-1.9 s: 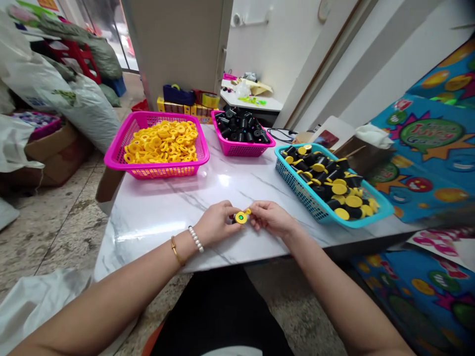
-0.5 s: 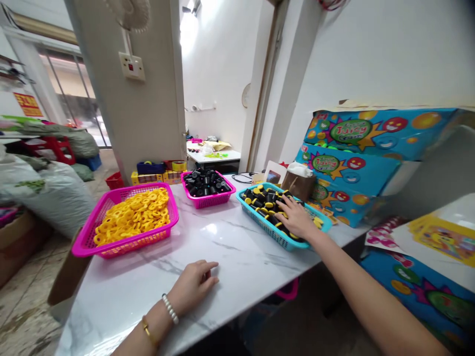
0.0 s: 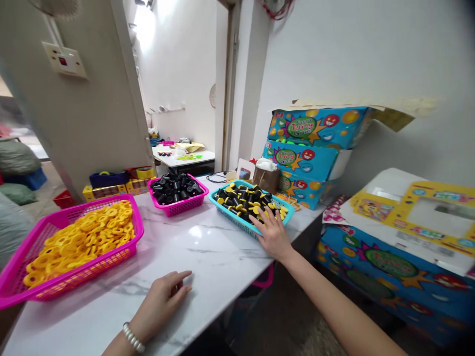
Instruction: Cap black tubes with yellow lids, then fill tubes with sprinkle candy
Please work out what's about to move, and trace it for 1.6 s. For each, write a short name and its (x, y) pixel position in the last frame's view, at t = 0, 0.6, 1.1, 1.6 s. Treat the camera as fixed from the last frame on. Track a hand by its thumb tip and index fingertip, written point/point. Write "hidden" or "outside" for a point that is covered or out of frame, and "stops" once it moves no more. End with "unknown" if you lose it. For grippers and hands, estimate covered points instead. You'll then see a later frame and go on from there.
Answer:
right hand: (256, 232)/(249, 217) (232, 221)/(228, 208) (226, 213)/(227, 201) unknown

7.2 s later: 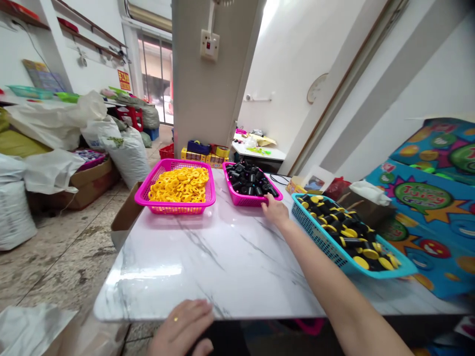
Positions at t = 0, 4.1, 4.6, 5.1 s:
pink basket of black tubes: (251, 185) (268, 206) stops

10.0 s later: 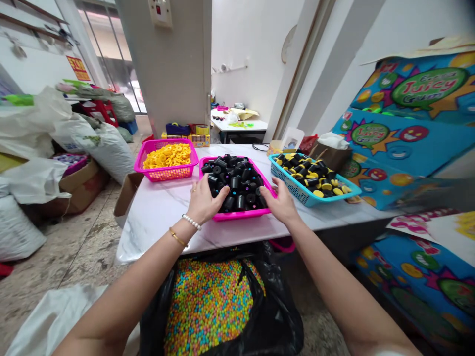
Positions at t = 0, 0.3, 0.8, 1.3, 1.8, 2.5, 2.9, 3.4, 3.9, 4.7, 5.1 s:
handful of black tubes: hidden (237, 188) (241, 187) (238, 181) (234, 169) (194, 303) (199, 307) (199, 307) (199, 307) hidden hidden
handful of black tubes: hidden hidden hidden hidden hidden hidden hidden (241, 198) (247, 188) (210, 281) (201, 296)
left hand: (227, 188)/(211, 175) (240, 190)/(221, 176) (243, 179)/(233, 174) (236, 174)/(229, 169) (234, 167)/(227, 159) (179, 315)/(183, 293) (199, 224)/(201, 218) (251, 209)/(239, 194) (255, 203)/(248, 180) (220, 301)/(217, 255) (204, 323)/(201, 273)
right hand: (264, 188)/(272, 179) (240, 184)/(250, 175) (245, 174)/(245, 173) (238, 171)/(240, 173) (241, 164)/(236, 166) (193, 313)/(193, 281) (244, 197)/(244, 190) (242, 188)/(253, 190) (247, 179)/(248, 184) (213, 271)/(211, 255) (240, 276)/(227, 272)

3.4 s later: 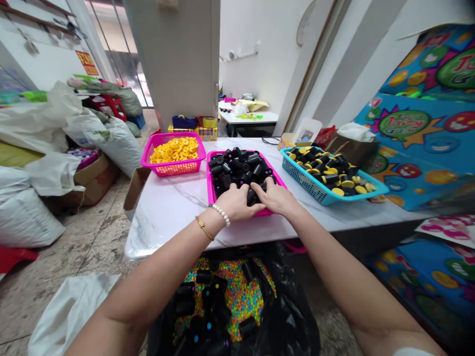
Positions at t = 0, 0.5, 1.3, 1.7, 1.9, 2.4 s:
handful of black tubes: (252, 195) (258, 184) (220, 285) (211, 300) (211, 300) hidden
left hand: (263, 207)/(249, 190) (268, 200)/(259, 175) (231, 305)/(227, 256) (213, 326)/(210, 273) (215, 297)/(213, 269) (227, 312)/(219, 296)
right hand: (252, 184)/(263, 186) (258, 174)/(259, 179) (223, 274)/(221, 255) (250, 276)/(236, 271) (250, 275)/(241, 267) (244, 287)/(236, 274)

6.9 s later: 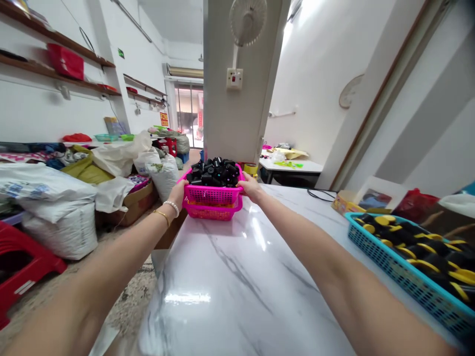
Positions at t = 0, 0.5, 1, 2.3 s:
pink basket of black tubes: (214, 182) (213, 195) (208, 203) (208, 203)
right hand: (238, 185)/(236, 172) (241, 208)/(237, 192) (273, 342)/(257, 322) outside

